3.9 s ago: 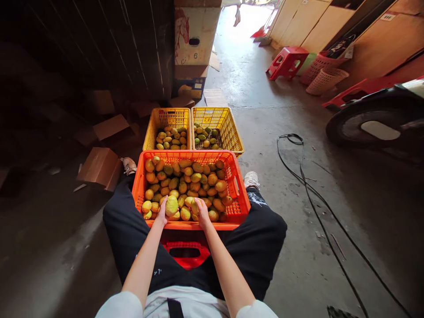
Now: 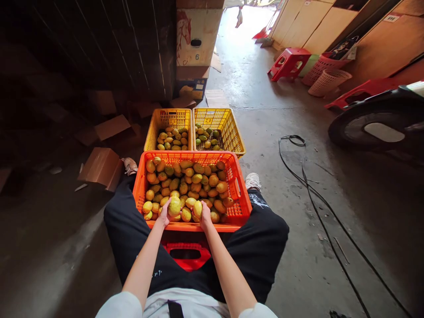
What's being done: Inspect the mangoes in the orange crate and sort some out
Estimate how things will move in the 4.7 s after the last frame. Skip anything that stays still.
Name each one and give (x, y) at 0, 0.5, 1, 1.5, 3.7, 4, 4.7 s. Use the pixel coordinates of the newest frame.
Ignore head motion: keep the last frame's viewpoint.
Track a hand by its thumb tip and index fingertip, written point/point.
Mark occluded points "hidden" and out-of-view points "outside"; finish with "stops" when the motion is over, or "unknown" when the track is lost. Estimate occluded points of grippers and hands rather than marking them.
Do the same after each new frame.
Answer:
right hand: (200, 197)/(198, 203) (189, 201)/(195, 203) (193, 201)/(195, 204) (195, 198)/(194, 202) (187, 204)/(192, 203) (194, 201)/(195, 203) (197, 198)/(196, 202)

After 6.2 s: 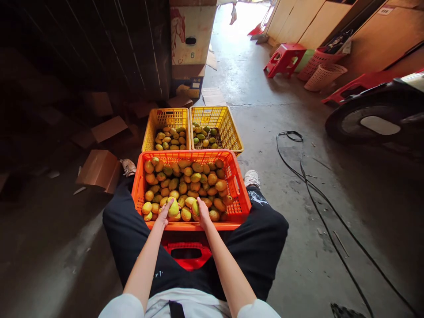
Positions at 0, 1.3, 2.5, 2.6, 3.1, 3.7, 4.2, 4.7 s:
yellow-green mango: (173, 208) (171, 207) (173, 195) (173, 169) hidden hidden hidden hidden
left hand: (174, 196)/(174, 200) (167, 200)/(176, 200) (172, 185)/(178, 186) (167, 165)/(175, 165) (173, 164)/(176, 164) (187, 166)/(186, 162) (186, 167)/(180, 161) unknown
right hand: (195, 196)/(196, 201) (197, 199)/(193, 200) (193, 215)/(189, 215) (193, 215)/(189, 214) (192, 216)/(190, 216) (194, 214)/(191, 216) (193, 214)/(192, 215) (194, 212)/(193, 213)

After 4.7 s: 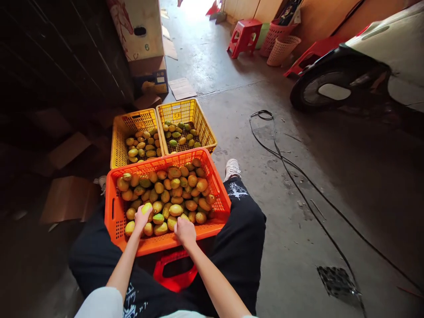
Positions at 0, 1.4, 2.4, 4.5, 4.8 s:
golden yellow mango: hidden (201, 202) (186, 218) stops
right hand: (178, 223)/(178, 224) (198, 202)/(200, 196) (184, 210)/(185, 210) (177, 217)/(182, 209) (180, 215)/(183, 208)

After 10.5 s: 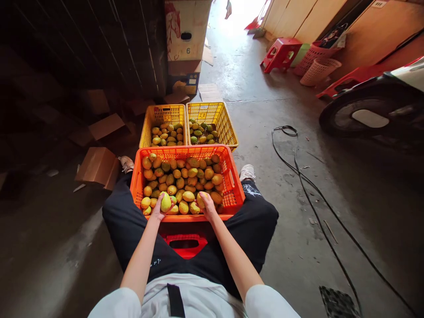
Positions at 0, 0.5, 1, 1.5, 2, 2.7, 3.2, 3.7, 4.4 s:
green-tinged yellow mango: (166, 202) (168, 202) (169, 202) (174, 199) (176, 201) (178, 201) (175, 202) stops
golden yellow mango: (201, 201) (199, 200) (200, 201) (191, 196) (192, 201) stops
left hand: (165, 192)/(167, 195) (167, 192)/(170, 193) (164, 193)/(172, 194) (175, 191)/(173, 192) (171, 194)/(176, 194) (178, 195)/(177, 195) (170, 193)/(176, 194) (179, 194)/(177, 195) (172, 190)/(176, 193)
right hand: (198, 192)/(201, 193) (201, 191)/(199, 193) (201, 192)/(199, 190) (192, 189)/(192, 189) (195, 191)/(192, 191) (188, 196)/(190, 194) (194, 192)/(188, 194) unknown

